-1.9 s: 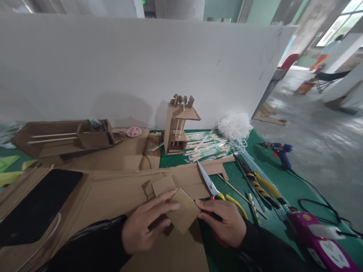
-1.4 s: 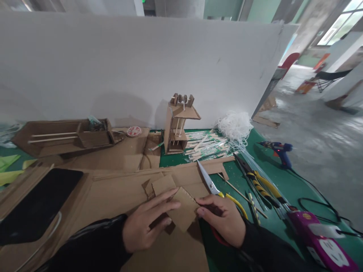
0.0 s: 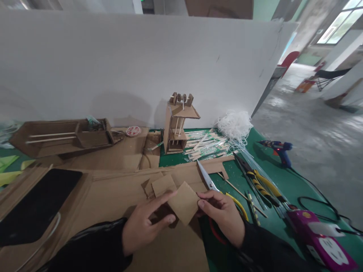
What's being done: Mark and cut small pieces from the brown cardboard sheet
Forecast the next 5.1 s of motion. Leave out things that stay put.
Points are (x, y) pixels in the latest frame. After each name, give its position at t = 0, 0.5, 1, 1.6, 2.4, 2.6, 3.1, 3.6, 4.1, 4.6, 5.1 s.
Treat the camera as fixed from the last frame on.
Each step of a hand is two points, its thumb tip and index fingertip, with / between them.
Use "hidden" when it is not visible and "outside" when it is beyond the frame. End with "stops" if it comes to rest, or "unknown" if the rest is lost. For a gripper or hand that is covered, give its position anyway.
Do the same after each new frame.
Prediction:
small brown cardboard square: (184, 203) (184, 203) (184, 205) (184, 205) (184, 205) (184, 205) (184, 204) (184, 231) (182, 236) stops
left hand: (171, 216)/(176, 193) (169, 210)/(175, 200) (165, 209)/(174, 203) (163, 207)/(171, 207) (164, 209)/(171, 207) (165, 210)/(171, 206) (166, 209)/(171, 206) (169, 222)/(174, 226) (163, 220)/(174, 235) (164, 216)/(175, 232) (167, 223)/(174, 234)
right hand: (199, 203)/(196, 200) (198, 205)/(195, 200) (195, 211)/(194, 201) (196, 211)/(194, 202) (198, 210)/(195, 201) (198, 210)/(194, 202) (199, 212)/(194, 203) (203, 248)/(197, 239) (200, 252)/(195, 244) (198, 252)/(198, 259) (198, 253)/(197, 260)

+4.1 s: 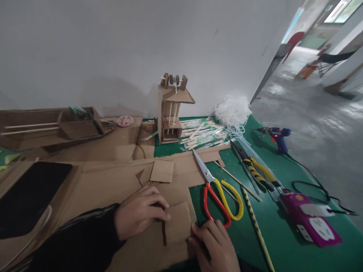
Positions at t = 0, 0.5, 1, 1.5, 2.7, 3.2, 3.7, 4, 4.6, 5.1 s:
left hand: (157, 209)/(169, 222) (158, 205)/(170, 220) (161, 211)/(169, 221) (170, 244)/(169, 221) (158, 251)/(173, 232) (157, 249)/(171, 232) (155, 251)/(173, 230) (162, 248)/(173, 230) (164, 231)/(168, 234) (163, 230)/(170, 230)
right hand: (195, 236)/(190, 229) (193, 237)/(193, 242) (193, 237)/(193, 243) (193, 237)/(192, 243) (192, 238)/(194, 247) (193, 236)/(194, 246) (193, 234)/(194, 245) stops

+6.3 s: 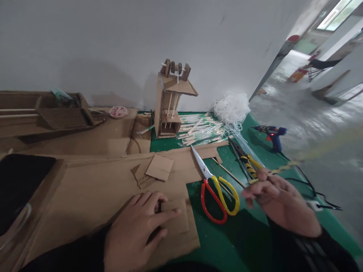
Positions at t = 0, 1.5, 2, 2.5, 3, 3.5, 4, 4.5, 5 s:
yellow patterned pencil: (295, 162) (233, 198) (232, 201) (231, 201) (231, 202) (230, 184) (205, 187) (202, 191) (213, 188)
left hand: (159, 228)/(182, 213) (159, 227)/(181, 214) (160, 227)/(182, 212) (160, 227)/(182, 213) (157, 228)/(180, 210) (156, 240)/(178, 220) (165, 237)/(170, 232) (164, 235)/(173, 226) (165, 235)/(173, 226)
right hand: (268, 186)/(261, 187) (192, 188)/(207, 202) (190, 188)/(205, 201) (189, 189)/(205, 202) (188, 190)/(204, 203) (192, 182)/(195, 204) (168, 189)/(180, 202) (165, 194)/(179, 203) (176, 186)/(188, 201)

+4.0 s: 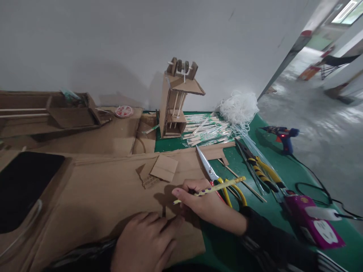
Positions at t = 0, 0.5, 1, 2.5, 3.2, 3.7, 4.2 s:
small brown cardboard square: (178, 219) (177, 219) (177, 217) (178, 217) (178, 211) stops
yellow patterned pencil: (211, 190) (207, 193) (220, 191) (258, 203) (246, 236) (243, 241) (219, 232)
left hand: (169, 239)/(175, 234) (169, 237)/(178, 228) (169, 237)/(177, 228) (169, 234)/(184, 216) (168, 221)/(183, 207) (174, 221)/(186, 209) (166, 213)/(175, 201)
right hand: (173, 191)/(185, 204) (170, 195)/(184, 206) (181, 188)/(193, 203) (214, 183)/(216, 201) (195, 217)/(201, 221) (193, 221)/(209, 233) (196, 221)/(191, 212)

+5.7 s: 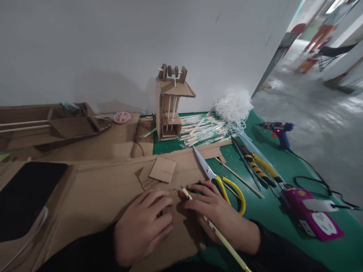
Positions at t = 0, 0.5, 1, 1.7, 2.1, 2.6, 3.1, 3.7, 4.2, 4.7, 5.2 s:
small brown cardboard square: (175, 206) (174, 207) (175, 210) (176, 213) (177, 214) (177, 215) (177, 216) (178, 216) (178, 215) (177, 217) (174, 215)
yellow patterned pencil: (214, 228) (259, 196) (210, 227) (206, 229) (207, 228) (207, 229) (208, 230) (203, 230) (201, 230) (203, 231) (242, 216)
left hand: (172, 221)/(168, 225) (170, 220)/(168, 223) (157, 221)/(170, 224) (157, 215)/(175, 224) (169, 224)/(175, 223) (166, 224)/(176, 223) (170, 225)/(176, 226) (168, 229)/(178, 229) (170, 228)/(178, 230) (175, 236)/(173, 236) (167, 233)/(169, 235)
right hand: (198, 216)/(181, 211) (227, 167)/(215, 176) (189, 224)/(183, 198) (186, 225)/(178, 203) (188, 222)/(179, 204) (190, 222)/(179, 206) (189, 226)/(179, 206) (184, 239)/(176, 204) (182, 240)/(175, 205) (183, 242)/(177, 203) (199, 206)/(202, 215)

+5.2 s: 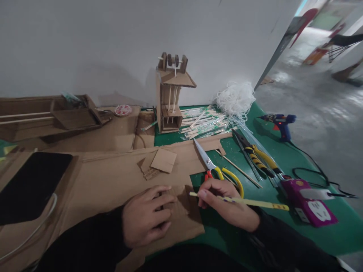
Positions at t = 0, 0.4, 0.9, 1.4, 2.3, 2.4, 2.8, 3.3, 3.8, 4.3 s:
small brown cardboard square: (175, 202) (175, 203) (176, 203) (175, 203) (174, 198) (171, 193) (166, 182) (155, 169) (158, 173) hidden
yellow patterned pencil: (239, 201) (236, 191) (237, 191) (232, 192) (254, 202) (262, 213) (267, 205) (244, 171) (244, 171) hidden
scissors with red and yellow handles: (211, 166) (211, 166) (211, 166) (211, 166) (211, 166) (211, 166) (211, 166) (211, 166) (214, 166) (253, 146)
left hand: (168, 218)/(170, 219) (169, 217)/(170, 220) (168, 218)/(168, 220) (169, 217)/(168, 220) (166, 212)/(167, 214) (163, 207)/(166, 208) (160, 196)/(165, 184) (151, 183)/(154, 171) (177, 208)/(173, 178) (149, 193)/(156, 205)
right hand: (199, 192)/(201, 201) (207, 177)/(198, 195) (201, 181)/(204, 199) (196, 187)/(207, 204) (210, 182)/(203, 192) (218, 184)/(212, 184) (258, 188)/(245, 173) (230, 196)/(227, 183) (226, 186)/(227, 180) (232, 179)/(226, 155)

